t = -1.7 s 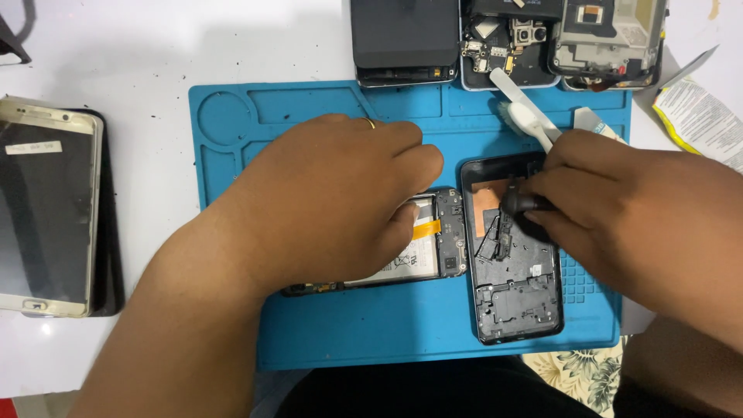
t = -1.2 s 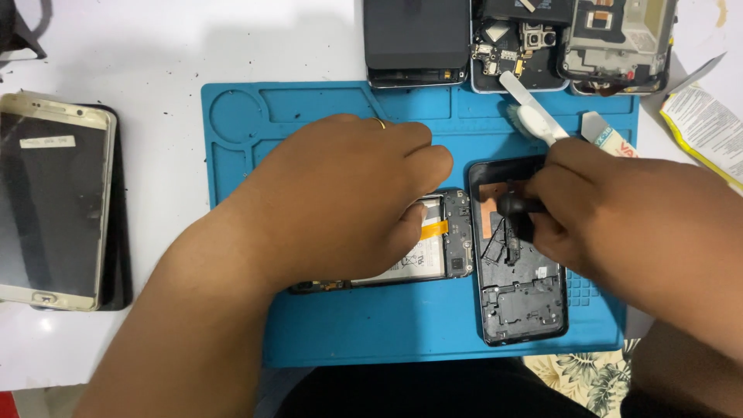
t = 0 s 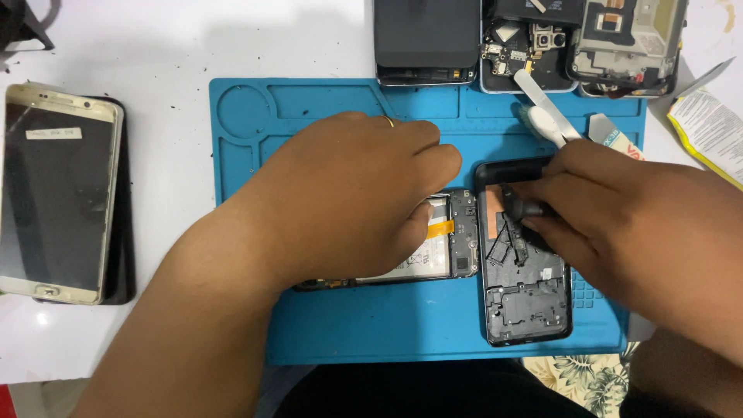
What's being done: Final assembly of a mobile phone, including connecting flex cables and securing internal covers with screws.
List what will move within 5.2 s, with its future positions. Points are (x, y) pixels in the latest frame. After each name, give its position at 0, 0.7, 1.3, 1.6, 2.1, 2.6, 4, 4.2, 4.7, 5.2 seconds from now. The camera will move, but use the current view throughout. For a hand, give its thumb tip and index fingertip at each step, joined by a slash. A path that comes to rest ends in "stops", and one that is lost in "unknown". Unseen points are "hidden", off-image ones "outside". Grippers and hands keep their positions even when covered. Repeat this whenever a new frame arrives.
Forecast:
black and yellow screwdriver: (528, 208) (520, 204) (469, 196) (468, 210) (563, 156) (605, 172) (538, 208) (542, 219) (551, 200) (533, 208)
left hand: (413, 204)/(405, 200) (405, 200)/(399, 202) (397, 204)/(405, 201) (400, 206)/(408, 200) (409, 208)/(421, 192) (410, 200)/(414, 214) (416, 203)/(425, 211) (417, 203)/(421, 211) (409, 203)/(403, 209) (412, 204)/(411, 204)
right hand: (538, 214)/(550, 209) (542, 220)/(547, 194) (479, 212)/(480, 195) (482, 222)/(457, 192) (533, 167)/(517, 144) (652, 151)/(621, 93) (524, 237)/(517, 179) (535, 246)/(512, 183) (548, 224)/(592, 131) (507, 234)/(565, 198)

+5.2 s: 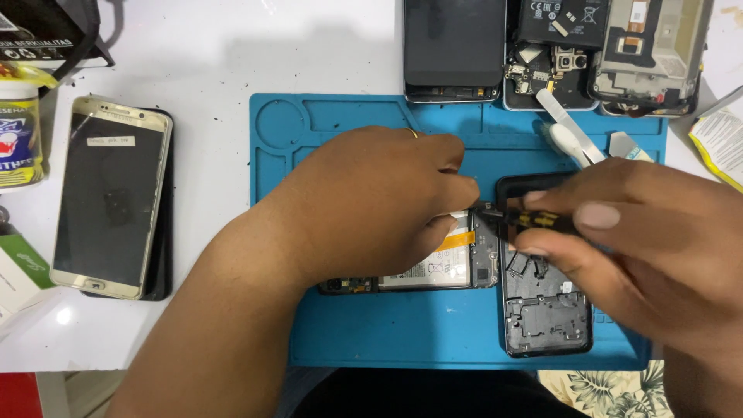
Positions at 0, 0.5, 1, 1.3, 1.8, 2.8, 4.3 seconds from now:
black and yellow screwdriver: (557, 222) (547, 232) (559, 221) (552, 224) (558, 222) (545, 229) (605, 158)
right hand: (530, 247)/(589, 213) (534, 281)/(565, 224) (536, 249)/(543, 191) (530, 246)/(557, 222) (547, 252)/(583, 178) (539, 262)/(567, 224) (620, 173)/(593, 146)

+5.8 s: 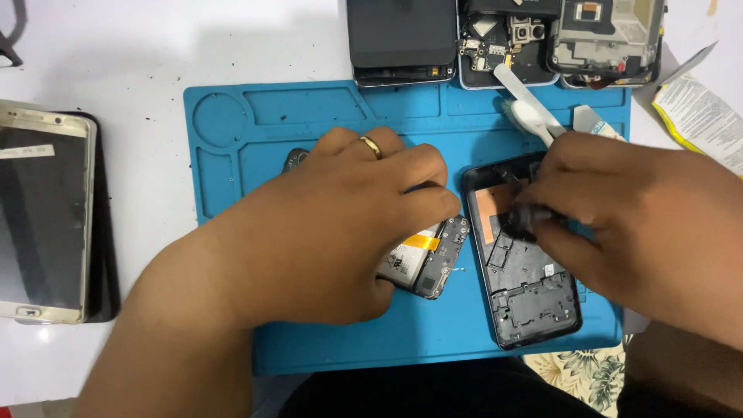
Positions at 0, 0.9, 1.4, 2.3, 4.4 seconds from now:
black and yellow screwdriver: (529, 217) (483, 262) (470, 282) (580, 257) (512, 274)
left hand: (350, 269)/(412, 240) (356, 266)/(408, 236) (357, 269)/(404, 233) (362, 273)/(429, 227) (355, 272)/(426, 230)
right hand: (535, 219)/(528, 208) (502, 263)/(478, 242) (490, 274)/(456, 240) (549, 263)/(558, 172) (518, 288)/(477, 253)

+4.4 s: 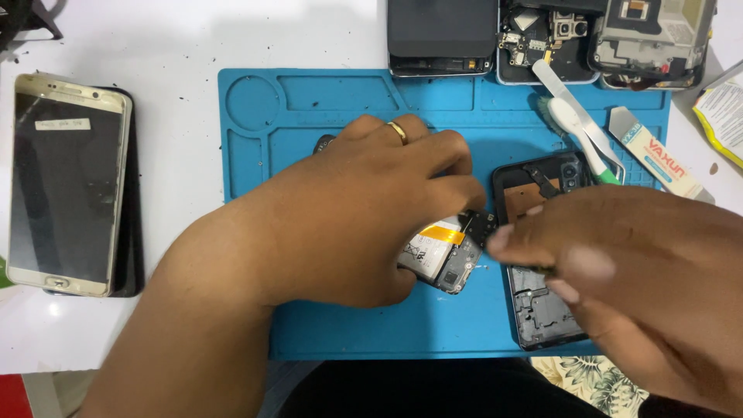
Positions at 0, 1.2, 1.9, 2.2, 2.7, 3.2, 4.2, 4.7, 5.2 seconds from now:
black and yellow screwdriver: (543, 271) (554, 274) (535, 274) (544, 271) (557, 291) (548, 253) (583, 229) (561, 246) (577, 222)
right hand: (550, 284)/(507, 248) (547, 302)/(524, 252) (535, 284)/(507, 229) (550, 297)/(519, 244) (539, 318)/(497, 241) (543, 294)/(519, 231) (560, 246)/(579, 165) (558, 265)/(518, 209) (550, 243)/(587, 151)

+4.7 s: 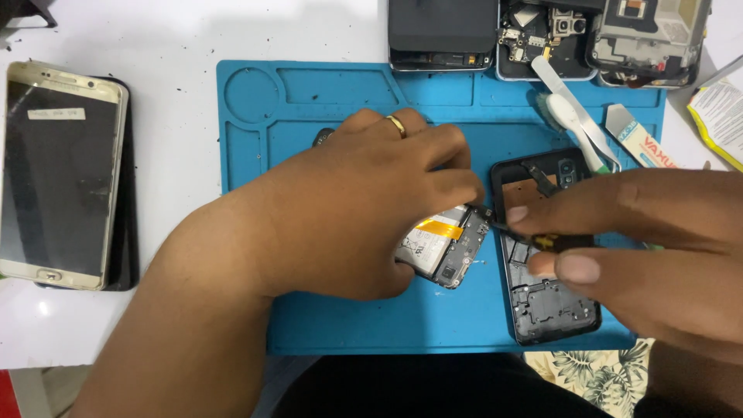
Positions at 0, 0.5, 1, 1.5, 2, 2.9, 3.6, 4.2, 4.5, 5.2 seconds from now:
opened phone with orange flex cable: (398, 209) (400, 210) (400, 210) (398, 210) (390, 209) (435, 254) (438, 248) stops
black and yellow screwdriver: (560, 243) (578, 216) (566, 220) (550, 220) (552, 181) (523, 240) (510, 276) (541, 237) (542, 235) (545, 252)
left hand: (388, 260)/(452, 216) (389, 257)/(444, 219) (389, 262)/(444, 216) (388, 266)/(441, 218) (319, 248)/(372, 121) (374, 201)/(383, 213) (392, 250)/(424, 224) (412, 241)/(414, 230) (396, 197)/(398, 194) (403, 195)/(411, 158)
right hand: (556, 261)/(516, 206) (551, 237)/(588, 145) (543, 250)/(545, 183) (529, 258)/(536, 199) (550, 226)/(578, 61) (547, 250)/(486, 204) (523, 283)/(464, 216) (546, 242)/(496, 177) (534, 238)/(493, 173) (563, 249)/(505, 195)

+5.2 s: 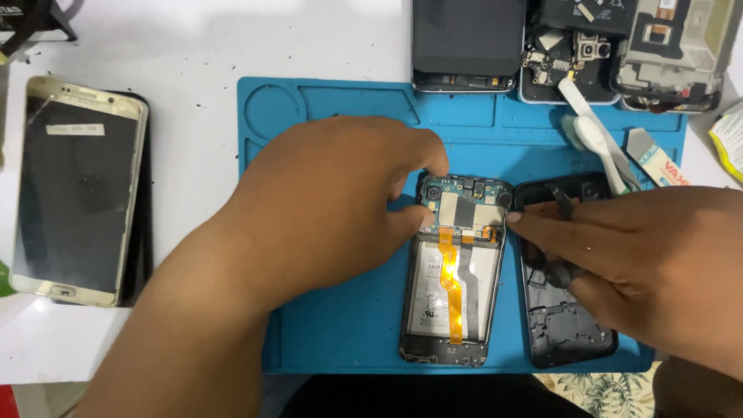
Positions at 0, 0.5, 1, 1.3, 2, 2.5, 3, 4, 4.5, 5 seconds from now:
black and yellow screwdriver: (562, 273) (555, 271) (549, 286) (550, 287) (526, 294) (543, 268) (557, 253) (652, 201) (596, 207) (612, 328)
narrow black plastic inner cover: (564, 204) (564, 204) (564, 204) (564, 204) (564, 204) (564, 204) (564, 204) (564, 204) (572, 206) (545, 268)
left hand: (422, 216)/(431, 178) (421, 221)/(430, 179) (425, 222)/(434, 178) (437, 224)/(422, 183) (454, 222)/(430, 185) (446, 228)/(427, 190) (444, 227)/(430, 191) (447, 233)/(422, 204) (449, 240)/(421, 204) (509, 246)/(531, 224)
right hand: (580, 271)/(521, 214) (580, 271)/(520, 214) (575, 276)/(514, 233) (564, 283)/(511, 230) (544, 292)/(483, 242) (547, 263)/(501, 212) (562, 247)/(515, 197) (616, 203)/(610, 172) (591, 226)/(614, 221) (576, 285)/(552, 266)

